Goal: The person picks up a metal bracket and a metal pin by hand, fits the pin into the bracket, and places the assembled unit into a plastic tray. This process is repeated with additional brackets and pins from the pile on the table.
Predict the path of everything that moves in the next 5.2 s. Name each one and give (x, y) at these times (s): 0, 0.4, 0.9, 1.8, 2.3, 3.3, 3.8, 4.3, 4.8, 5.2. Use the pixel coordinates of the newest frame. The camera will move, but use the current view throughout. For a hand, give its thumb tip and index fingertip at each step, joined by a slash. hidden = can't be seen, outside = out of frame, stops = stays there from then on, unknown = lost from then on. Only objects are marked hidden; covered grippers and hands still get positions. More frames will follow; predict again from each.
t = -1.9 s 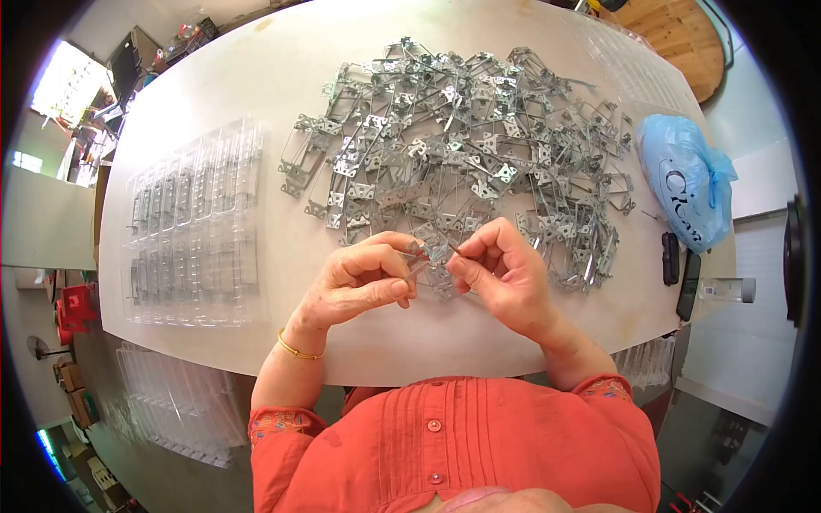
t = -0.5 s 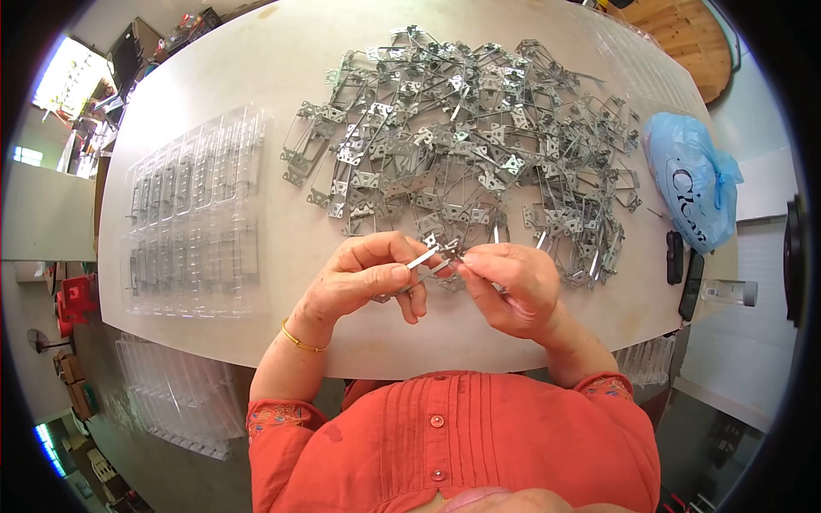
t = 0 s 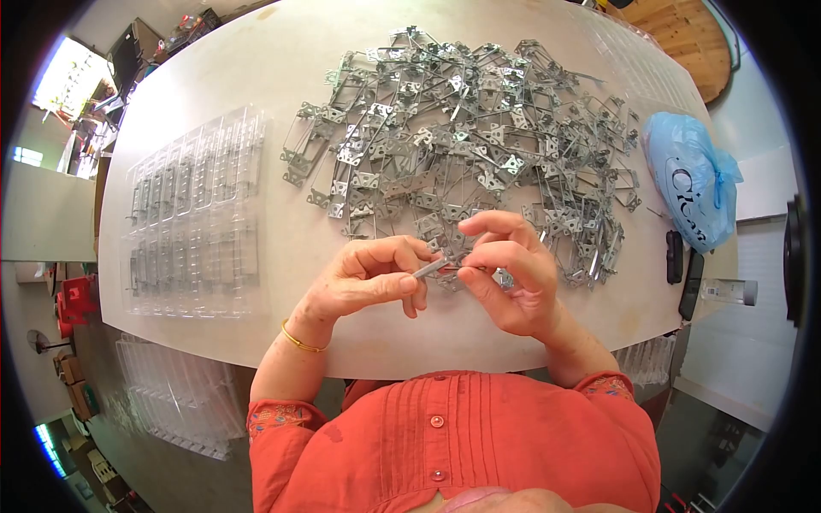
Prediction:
metal hinge bracket: (423, 268) (419, 264) (420, 242) (407, 221) (389, 210) (171, 273) (178, 275) (177, 275) (165, 275) (165, 275)
left hand: (413, 285)/(417, 286) (420, 278)/(414, 259) (421, 270)/(405, 271) (406, 258)/(399, 257) (403, 247)/(396, 245) (170, 293)/(168, 299) (185, 288)/(181, 293) (189, 285)/(180, 292) (271, 347)/(243, 344) outside
right hand: (467, 272)/(477, 264) (459, 289)/(470, 283) (445, 290)/(448, 293) (431, 291)/(428, 296) (411, 334)/(405, 335) (401, 335)/(400, 331) (403, 332)/(400, 328) unknown

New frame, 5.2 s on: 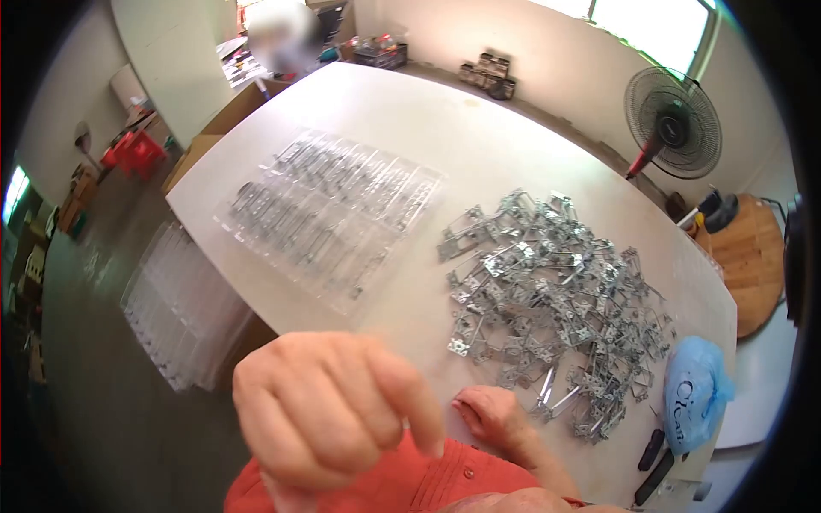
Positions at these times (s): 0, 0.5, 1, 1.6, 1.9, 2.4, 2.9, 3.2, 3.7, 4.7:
left hand: outside/(341, 472) (334, 480)/(343, 459) (311, 512)/(327, 476) (415, 480)/(399, 460) (500, 511)/(521, 501) outside outside outside outside (517, 266)/(507, 244)

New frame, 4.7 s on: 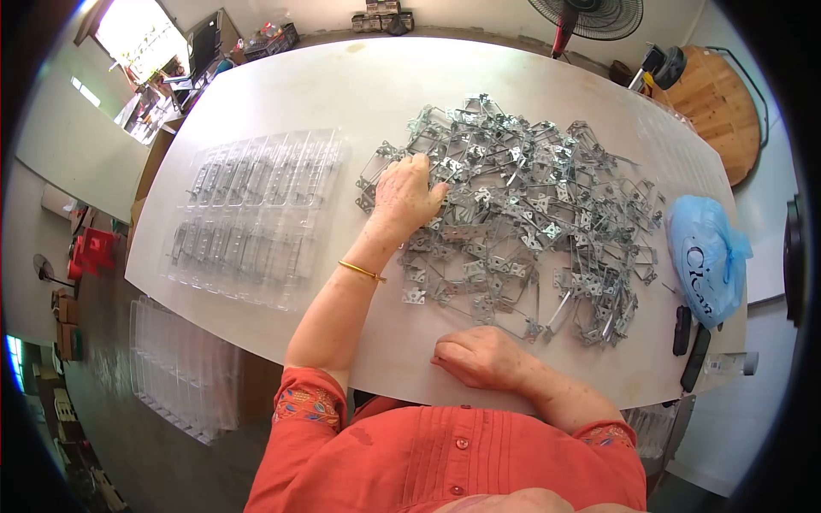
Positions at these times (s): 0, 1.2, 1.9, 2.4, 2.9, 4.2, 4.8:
thin metal pin: hidden (512, 272) (480, 257) (483, 265) (479, 253) (483, 261) (512, 274)
metal hinge bracket: (417, 173) (454, 306) (450, 284) (448, 294) (435, 283) (458, 277) (463, 296)
left hand: (444, 187)/(426, 169) (449, 268)/(492, 293) (442, 264)/(479, 281) (443, 272)/(478, 302) (429, 259)/(469, 284) (442, 285)/(463, 272) (454, 294)/(479, 303)
right hand: (444, 363)/(454, 358) (519, 280)/(525, 273) (478, 262)/(489, 252) (499, 271)/(496, 255) (496, 266)/(495, 253) (499, 261)/(480, 255) (522, 249)/(517, 258)

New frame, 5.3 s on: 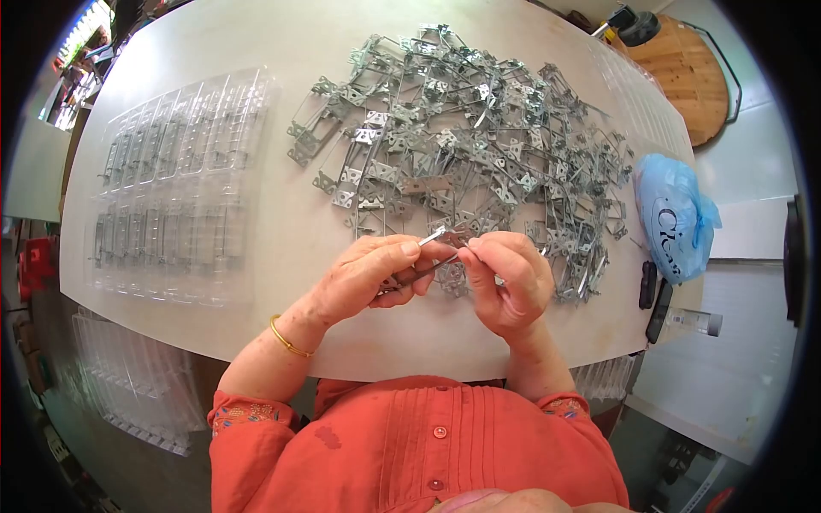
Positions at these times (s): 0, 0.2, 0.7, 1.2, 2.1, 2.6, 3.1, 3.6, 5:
thin metal pin: (467, 245) (464, 249) (455, 248) (459, 244) (457, 260) (448, 262) (457, 304) (451, 297) (449, 244)
metal hinge bracket: (423, 259) (420, 259) (420, 258) (408, 243) (426, 297) (424, 303) (403, 314) (399, 322) (418, 248)
left hand: (413, 240)/(451, 251) (413, 242)/(451, 255) (401, 237)/(431, 232) (393, 262)/(428, 218) (427, 285)/(461, 283) (432, 294)/(456, 297) (426, 293)/(445, 322) (419, 304)/(443, 337) (410, 253)/(434, 258)
right hand: (460, 251)/(478, 242) (458, 257)/(473, 248) (469, 248)/(474, 238) (486, 232)/(481, 227) (465, 274)/(483, 267) (454, 282)/(468, 274) (478, 300)/(471, 287) (456, 284)/(463, 282) (462, 258)/(465, 245)

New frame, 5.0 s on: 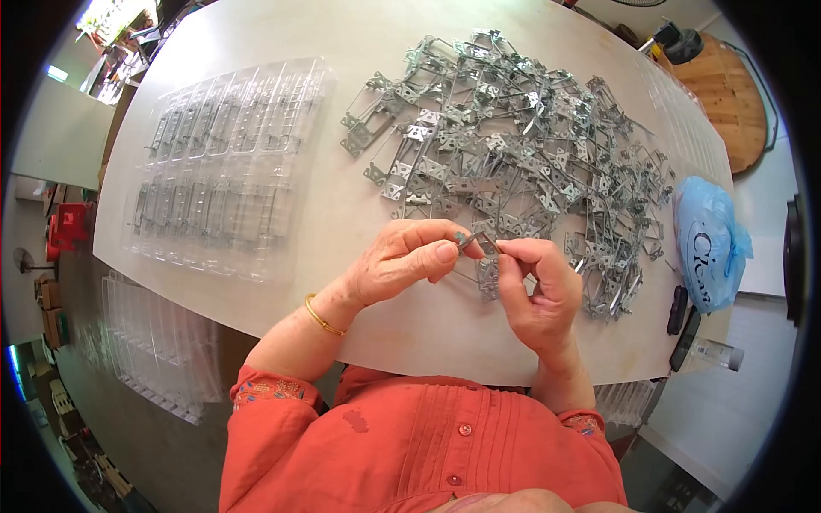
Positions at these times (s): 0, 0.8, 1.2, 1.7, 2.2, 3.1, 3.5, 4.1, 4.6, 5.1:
thin metal pin: (491, 242) (491, 243) (483, 248) (500, 239) (519, 217) (402, 326) (359, 362) (358, 370) stops
metal hinge bracket: (462, 244) (454, 252) (469, 244) (465, 231) (480, 202) (442, 196) (272, 129) (221, 117) (223, 116) (230, 117)
left hand: (454, 246)/(475, 255) (458, 236)/(479, 255) (462, 241)/(477, 249) (468, 248)/(466, 223) (456, 233)/(459, 205) (439, 206)/(435, 204) (253, 150)/(259, 153) (218, 123)/(216, 130) (220, 124)/(219, 127) (241, 105)/(239, 110)
right hand: (503, 258)/(507, 245) (499, 262)/(506, 255) (490, 267)/(499, 258) (510, 252)/(514, 246) (525, 234)/(527, 229) (491, 261)/(492, 256) (380, 367)/(382, 359) (377, 372)/(379, 367) (378, 372)/(380, 367) (383, 373)/(387, 367)

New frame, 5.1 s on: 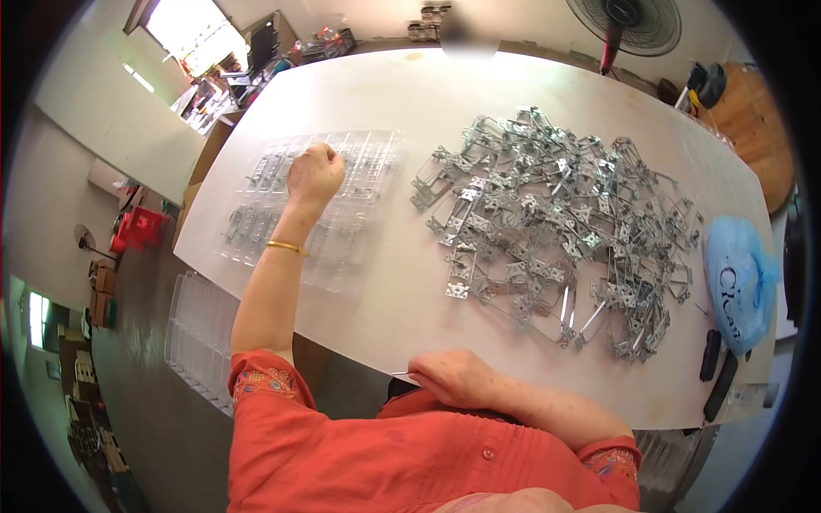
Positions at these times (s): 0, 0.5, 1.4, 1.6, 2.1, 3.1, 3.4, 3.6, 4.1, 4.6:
thin metal pin: (400, 373) (404, 376) (402, 375) (404, 376) (410, 377) (411, 374) (412, 373) (411, 374) (407, 373) (432, 344)
metal hinge bracket: (462, 272) (462, 272) (505, 285) (516, 301) (526, 305) (519, 306) (516, 312) (514, 310) (526, 315) (490, 295)
left hand: (337, 159)/(334, 163) (459, 237)/(444, 236) (513, 276)/(526, 268) (511, 290)/(536, 284) (520, 296)/(542, 293) (514, 295)/(533, 294) (517, 302)/(539, 300) (511, 300)/(538, 296) (518, 304)/(547, 290) (494, 262)/(482, 241)
right hand: (419, 378)/(423, 373) (420, 390)/(430, 376) (422, 395)/(428, 373) (422, 387)/(425, 373) (417, 385)/(426, 372) (419, 382)/(427, 371) (426, 386)/(431, 376) (427, 391)/(434, 379) (430, 386)/(434, 373) (443, 355)/(439, 338)

